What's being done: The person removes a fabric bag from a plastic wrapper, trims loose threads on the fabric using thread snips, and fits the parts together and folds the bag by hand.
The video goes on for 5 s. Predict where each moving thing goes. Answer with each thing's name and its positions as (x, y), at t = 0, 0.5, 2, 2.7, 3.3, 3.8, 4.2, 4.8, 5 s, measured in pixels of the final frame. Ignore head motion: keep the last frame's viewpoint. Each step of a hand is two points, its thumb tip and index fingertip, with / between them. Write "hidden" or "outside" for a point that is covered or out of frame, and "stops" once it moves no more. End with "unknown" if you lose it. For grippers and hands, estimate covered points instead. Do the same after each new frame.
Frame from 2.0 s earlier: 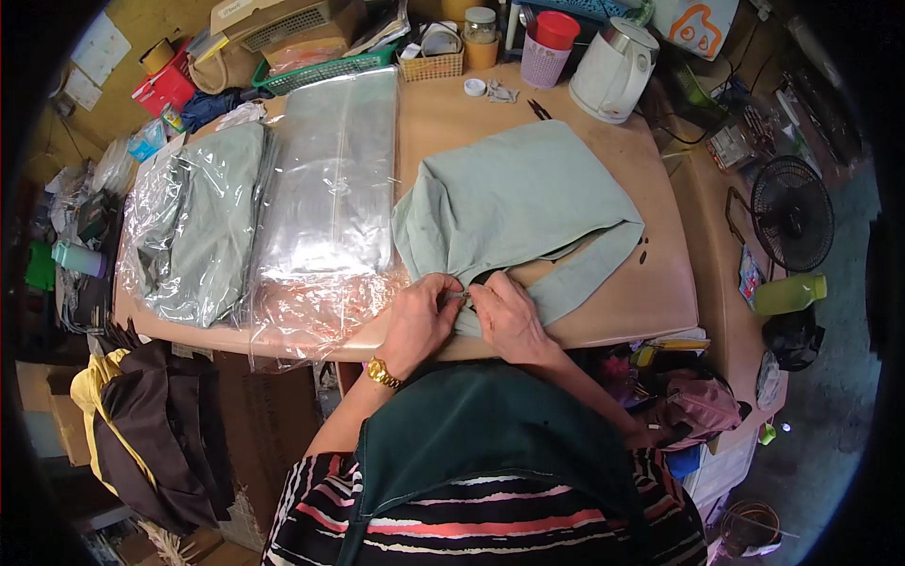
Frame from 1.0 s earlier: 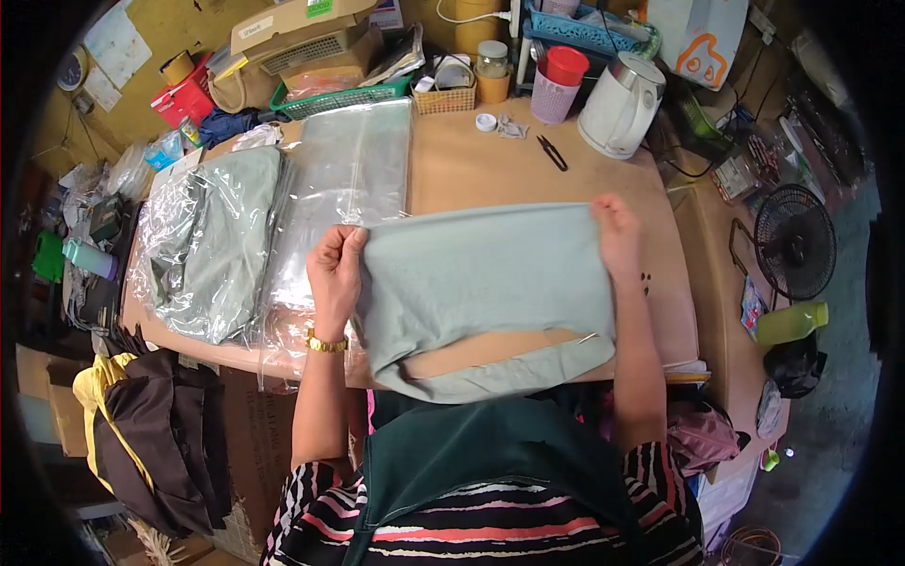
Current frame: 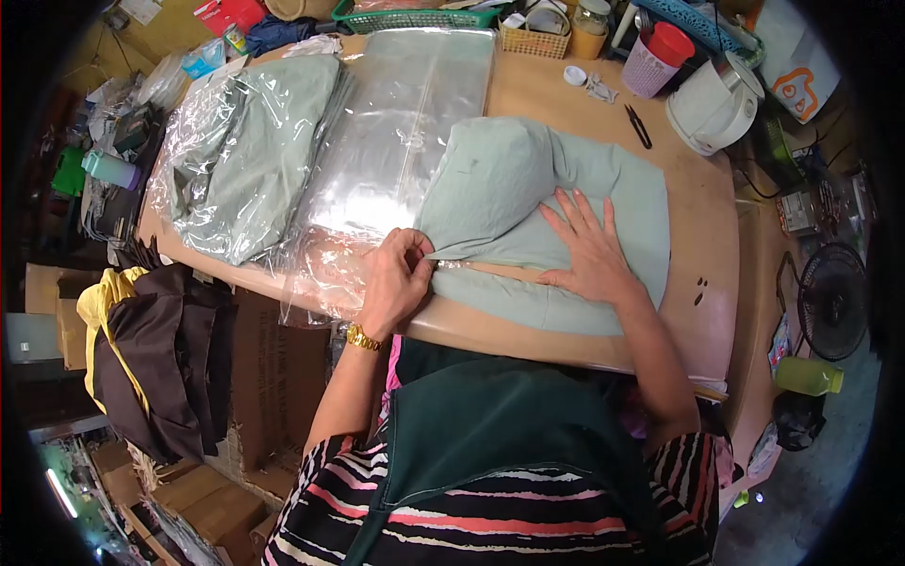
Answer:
pale green fabric shoulder bag: (544, 212) (562, 217) (710, 47) (559, 239) (545, 230) (549, 273) (524, 257) (536, 256) (535, 255)
left hand: (426, 264)/(425, 251) (449, 204)/(447, 192) (378, 2)/outside (447, 255)/(448, 214) (422, 232)/(427, 219) (416, 207)/(412, 196) (614, 282)/(615, 258) (630, 296)/(628, 282) (632, 305)/(633, 294)
right hand: (546, 275)/(550, 206) (510, 318)/(517, 310) (838, 233)/(837, 246) (639, 327)/(649, 307) (664, 291)/(665, 291) (663, 286)/(664, 280) (630, 293)/(638, 284) (646, 291)/(647, 294) (651, 282)/(647, 288)

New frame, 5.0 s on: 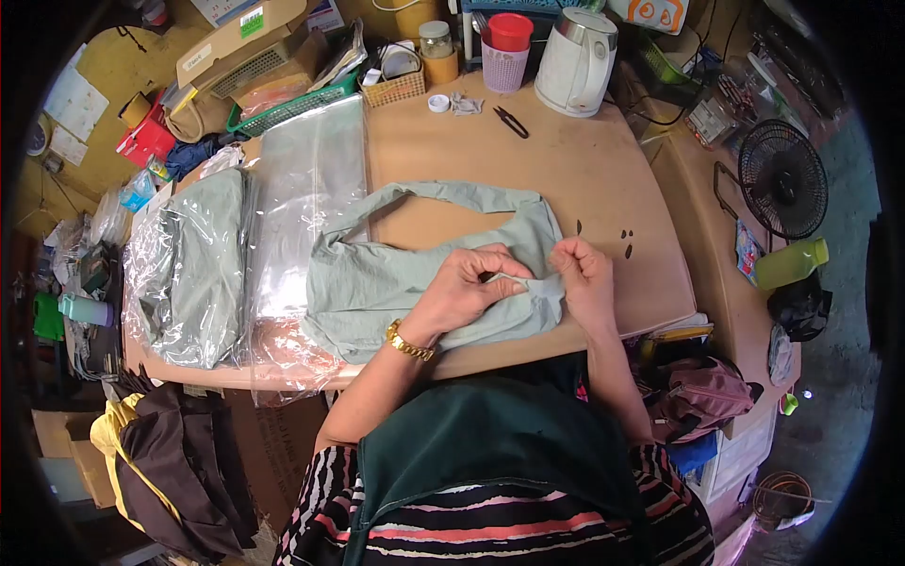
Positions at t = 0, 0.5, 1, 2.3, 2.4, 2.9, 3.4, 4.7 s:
pale green fabric shoulder bag: (424, 280) (427, 289) (426, 290) (487, 291) (479, 280) (462, 272) (470, 286) (462, 285)
left hand: (525, 288)/(525, 278) (518, 284)/(519, 284) (523, 279)/(521, 276) (397, 315)/(390, 303) (375, 297)/(370, 298) (387, 340)/(393, 345) (407, 344)/(401, 359) (381, 327)/(333, 293)
right hand: (549, 259)/(550, 265) (536, 272)/(541, 279) (538, 286)/(549, 277) (608, 233)/(602, 243) (605, 232)/(601, 241) (380, 264)/(389, 256) (394, 255)/(404, 260) (569, 265)/(574, 264)

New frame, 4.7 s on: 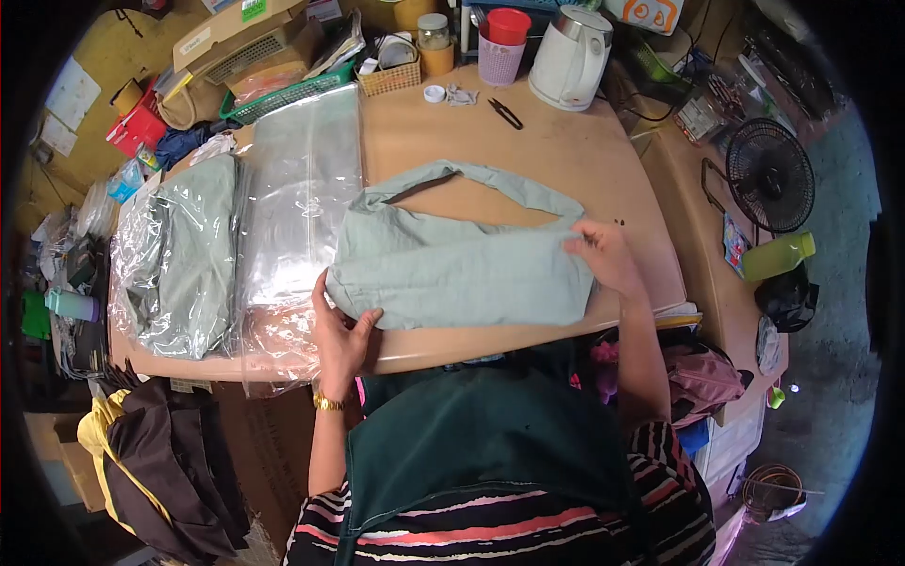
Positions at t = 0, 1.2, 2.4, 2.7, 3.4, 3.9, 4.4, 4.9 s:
pale green fabric shoulder bag: (460, 269) (456, 248) (455, 259) (452, 221) (383, 274) (378, 265) (364, 180) (391, 254)
left hand: (377, 312)/(328, 277) (384, 288)/(353, 256) (364, 307)/(365, 295) (216, 226)/(226, 233) (272, 231)/(270, 249) (248, 229)/(254, 249) (240, 292)/(231, 282) (312, 321)/(311, 321)
right hand: (564, 250)/(569, 250) (564, 234)/(587, 189) (575, 285)/(565, 282) (614, 248)/(617, 188) (466, 193)/(468, 196) (477, 201)/(483, 202) (575, 205)/(583, 200) (513, 252)/(516, 243)

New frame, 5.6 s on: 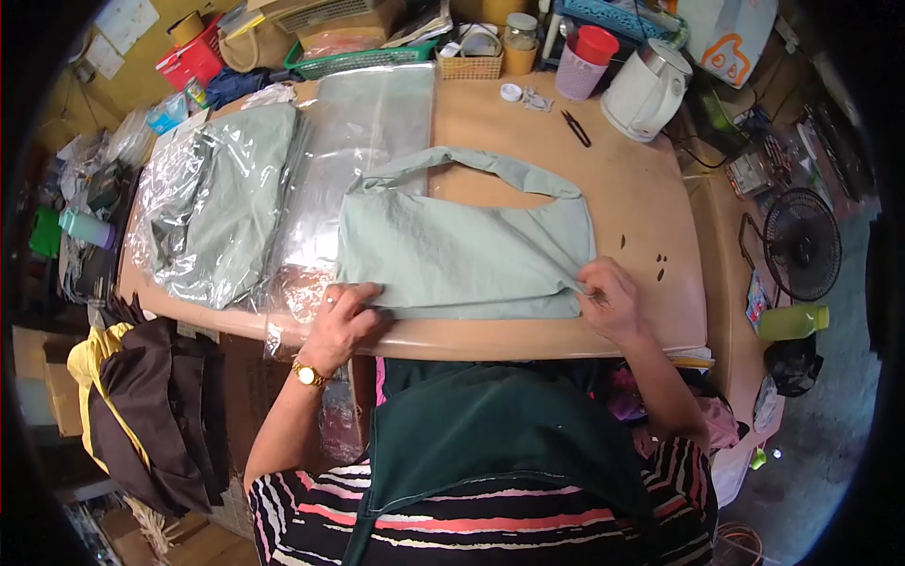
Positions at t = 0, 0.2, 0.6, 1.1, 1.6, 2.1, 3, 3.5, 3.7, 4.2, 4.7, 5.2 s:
pale green fabric shoulder bag: (464, 252) (465, 258) (464, 249) (501, 214) (493, 275) (507, 275) (513, 269) (537, 279) (536, 276) (521, 273) (530, 278) (526, 279)
left hand: (372, 322)/(375, 316) (382, 323)/(384, 306) (379, 292)/(379, 281) (312, 164)/(287, 161) (411, 327)/(406, 305) (493, 287)/(464, 228) (612, 297)/(607, 281) (595, 256)/(598, 235) (568, 313)/(566, 289) (512, 290)/(500, 248) (507, 278)/(506, 243) (451, 282)/(442, 256)
right hand: (578, 297)/(587, 289) (572, 305)/(573, 307) (562, 302)/(569, 280) (675, 153)/(680, 163) (602, 310)/(603, 286) (549, 271)/(575, 231) (624, 300)/(625, 301) (622, 305)/(634, 295) (638, 291)/(648, 276) (601, 282)/(616, 279) (635, 268)/(640, 270) (652, 310)/(660, 294)

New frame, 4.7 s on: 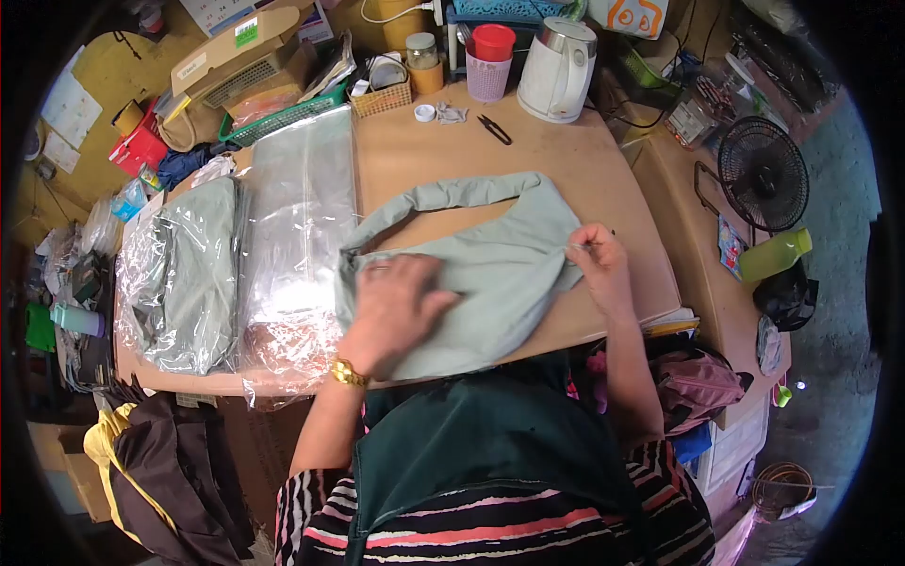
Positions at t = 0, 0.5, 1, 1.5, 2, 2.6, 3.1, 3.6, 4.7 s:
pale green fabric shoulder bag: (460, 290) (458, 291) (452, 286) (462, 280) (461, 278) (481, 278) (508, 263) (488, 272) (474, 297)
left hand: (437, 295)/(427, 263) (384, 311)/(371, 289) (345, 331)/(347, 331) (340, 325)/(335, 328) (385, 335)/(367, 326) (593, 259)/(582, 248) (596, 244)/(584, 237) (578, 264)/(562, 259) (400, 346)/(357, 325)
right hand: (567, 253)/(574, 253) (603, 289)/(608, 271) (567, 263)/(572, 261) (566, 255)/(572, 260) (594, 239)/(595, 242) (593, 294)/(602, 297) (601, 303)/(598, 310) (580, 319)/(595, 309) (477, 282)/(476, 273)

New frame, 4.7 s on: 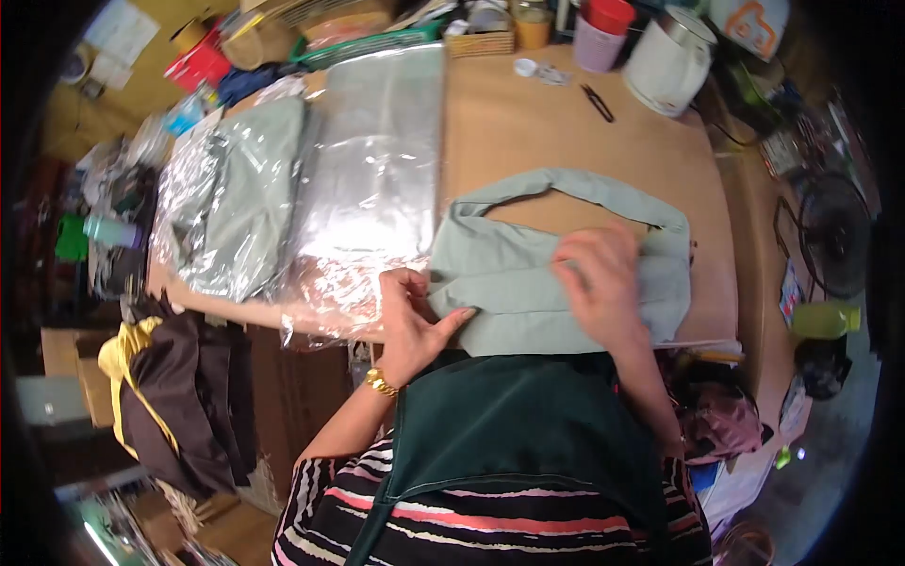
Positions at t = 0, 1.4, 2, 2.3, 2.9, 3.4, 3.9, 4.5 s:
pale green fabric shoulder bag: (559, 280) (544, 279) (547, 278) (531, 281) (533, 282) (534, 274) (541, 268) (561, 265)
left hand: (464, 311)/(422, 280) (444, 277)/(429, 269) (445, 276)/(438, 268) (399, 270)/(397, 272) (410, 224)/(398, 229) (412, 224)/(388, 219) (468, 271)/(467, 253) (441, 282)/(429, 276)
right hand: (567, 266)/(569, 256) (449, 249)/(463, 253) (452, 283)/(471, 266) (634, 298)/(646, 275) (671, 237)/(675, 233) (691, 216)/(695, 209) (618, 233)/(628, 224) (646, 280)/(655, 255)

